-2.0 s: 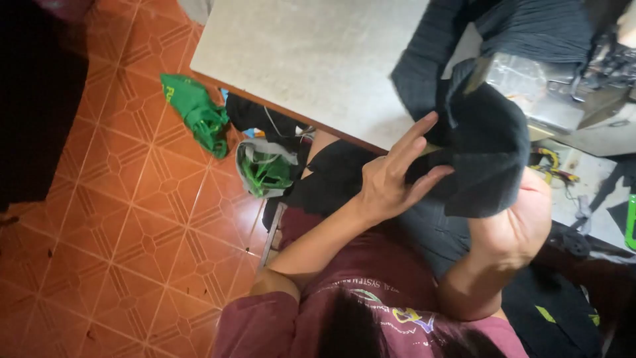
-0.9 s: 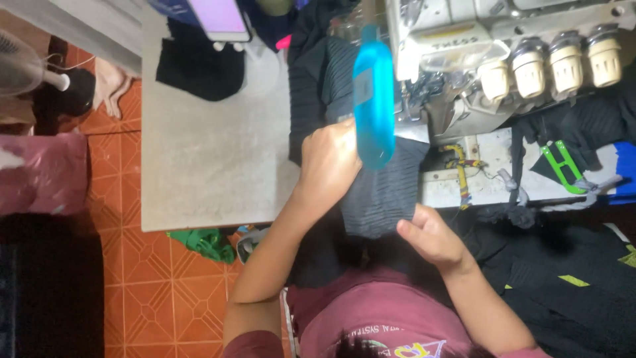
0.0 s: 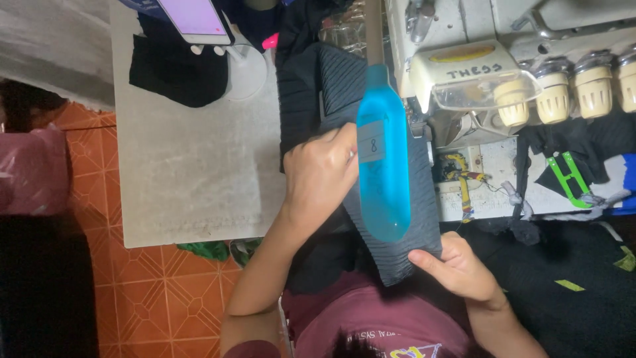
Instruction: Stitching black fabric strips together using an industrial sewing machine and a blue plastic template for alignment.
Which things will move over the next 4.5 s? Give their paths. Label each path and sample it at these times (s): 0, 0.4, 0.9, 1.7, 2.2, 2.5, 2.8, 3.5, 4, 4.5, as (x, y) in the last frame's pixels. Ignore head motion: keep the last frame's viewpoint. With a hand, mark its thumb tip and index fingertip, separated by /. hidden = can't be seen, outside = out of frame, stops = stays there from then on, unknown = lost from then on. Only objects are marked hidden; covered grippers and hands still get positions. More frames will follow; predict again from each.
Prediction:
long black ribbed fabric strip: (419, 194) (351, 175) (365, 147) (399, 219) (400, 210) (402, 208) (401, 208) (402, 210) (407, 220) (418, 172)
left hand: (343, 146)/(341, 158) (327, 139)/(316, 147) (283, 172)/(278, 163) (269, 175)/(268, 151) (277, 177)/(272, 159) (279, 178)/(275, 162) (279, 178)/(275, 162) (357, 199)/(360, 185) (410, 203)/(373, 204) (394, 196)/(387, 197)
right hand: (412, 255)/(414, 268) (400, 256)/(386, 252) (406, 247)/(389, 252) (398, 255)/(390, 247) (403, 261)/(416, 233) (404, 261)/(416, 234) (404, 260)/(414, 235) (405, 259)/(413, 235) (407, 242)/(415, 216) (410, 204)/(415, 177)

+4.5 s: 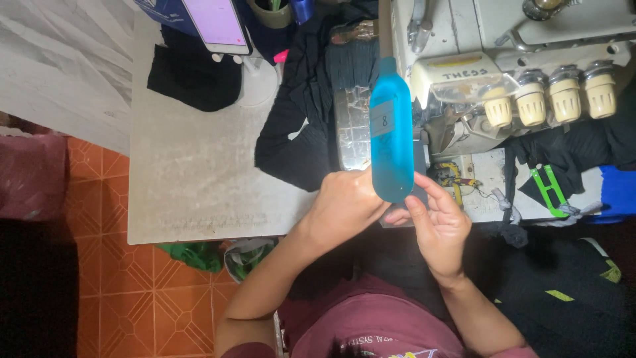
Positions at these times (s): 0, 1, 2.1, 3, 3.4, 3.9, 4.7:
long black ribbed fabric strip: (417, 169) (331, 92) (349, 120) (360, 169) (359, 178) (407, 203) (401, 236)
left hand: (395, 189)/(389, 191) (378, 97)/(372, 73) (384, 164)/(383, 176) (377, 246)/(377, 228) (378, 206)/(337, 171) (378, 296)/(375, 268) (372, 164)/(384, 155)
right hand: (410, 199)/(414, 174) (418, 203)/(407, 195) (421, 172)/(420, 153) (398, 199)/(389, 183) (390, 205)/(384, 183) (410, 214)/(399, 193) (383, 321)/(370, 318)

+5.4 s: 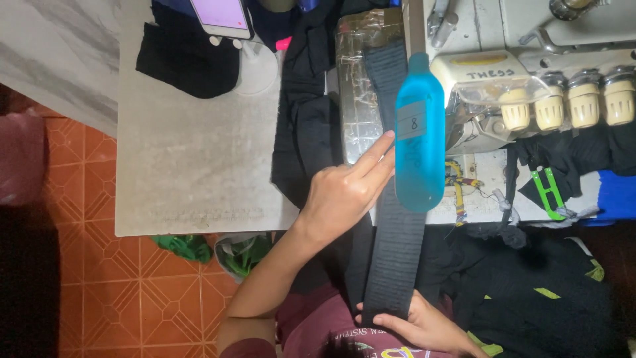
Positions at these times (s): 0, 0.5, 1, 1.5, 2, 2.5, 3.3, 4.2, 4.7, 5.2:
long black ribbed fabric strip: (397, 234) (400, 233) (399, 232) (395, 234) (393, 235) (393, 231) (399, 226) (350, 190) (362, 126) (315, 231)
left hand: (389, 163)/(392, 154) (382, 164)/(391, 157) (386, 168)/(394, 162) (382, 169)/(392, 165) (377, 171)/(386, 172) (380, 178)/(383, 182) (379, 186)/(375, 205) (383, 136)/(391, 92) (338, 70)/(341, 66) (292, 118)/(302, 108)
right hand: (373, 316)/(358, 310) (374, 318)/(361, 305) (373, 311)/(361, 305) (374, 303)/(372, 306) (381, 278)/(387, 285) (395, 256)/(430, 220) (403, 227)/(420, 204) (419, 183)/(420, 159) (394, 197)/(388, 199) (343, 273)/(364, 271)

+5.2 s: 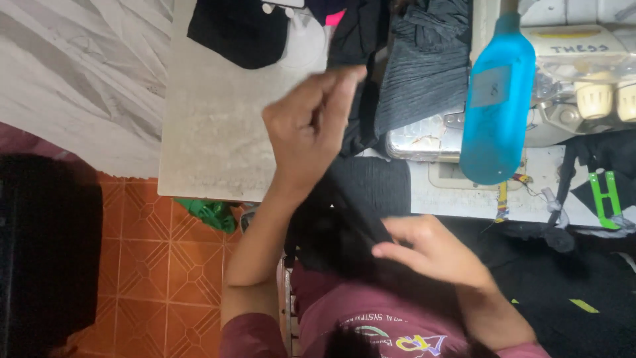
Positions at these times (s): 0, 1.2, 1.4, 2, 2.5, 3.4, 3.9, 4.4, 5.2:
long black ribbed fabric strip: (353, 204) (401, 113) (403, 106) (407, 94) (437, 225) (446, 223) (439, 218) stops
left hand: (349, 81)/(359, 73) (452, 189)/(448, 166) (457, 182)/(454, 161) (455, 163)/(443, 151) (462, 175)/(453, 164) (469, 144)/(459, 132) (456, 168)/(452, 166) (453, 170)/(472, 163) (455, 168)/(458, 164)
right hand: (373, 251)/(394, 252) (449, 207)/(450, 185) (442, 214)/(463, 176) (425, 235)/(424, 219) (423, 249)/(418, 246) (430, 246)/(424, 242) (426, 257)/(446, 227) (426, 253)/(450, 221) (432, 242)/(457, 211)

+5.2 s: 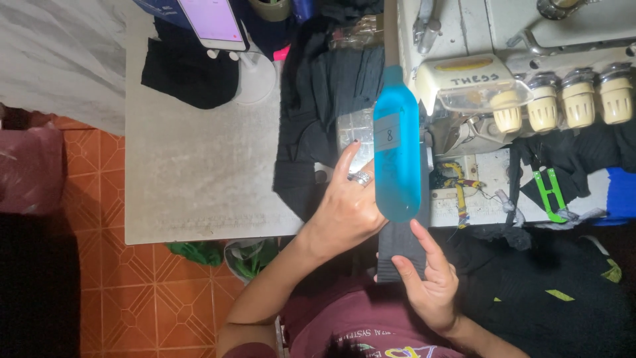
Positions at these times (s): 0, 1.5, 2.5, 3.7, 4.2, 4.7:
long black ribbed fabric strip: (397, 234) (336, 200) (357, 133) (354, 213) (426, 211) (407, 251)
left hand: (401, 189)/(404, 185) (403, 142)/(385, 96) (380, 170)/(398, 146) (387, 302)/(388, 280) (381, 202)/(387, 196) (403, 191)/(384, 185)
right hand: (398, 259)/(417, 225) (400, 198)/(423, 160) (416, 225)/(406, 218) (407, 213)/(396, 193) (403, 244)/(389, 236) (391, 276)/(374, 268)

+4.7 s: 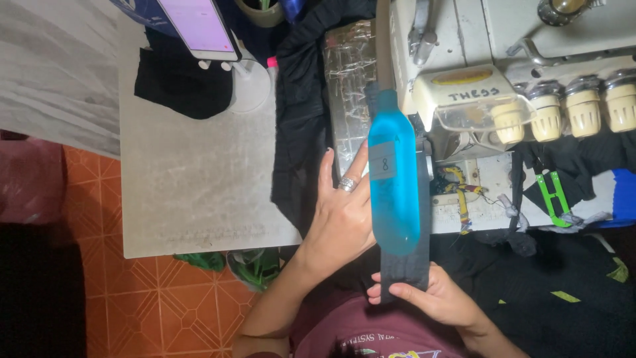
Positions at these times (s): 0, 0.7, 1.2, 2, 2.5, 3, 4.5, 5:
long black ribbed fabric strip: (407, 264) (401, 261) (398, 262) (397, 263) (394, 263) (391, 259) (345, 216) (329, 195)
left hand: (400, 205)/(381, 198) (381, 201)/(380, 202) (388, 202)/(389, 186) (391, 204)/(395, 183) (397, 208)/(389, 188) (378, 199)/(382, 194) (393, 135)/(381, 96) (368, 97)/(353, 60)
right hand: (391, 288)/(374, 279) (387, 297)/(370, 286) (383, 304)/(365, 294) (383, 302)/(370, 299) (388, 292)/(397, 303) (396, 271)/(398, 246) (403, 213)/(422, 179) (399, 215)/(397, 201)

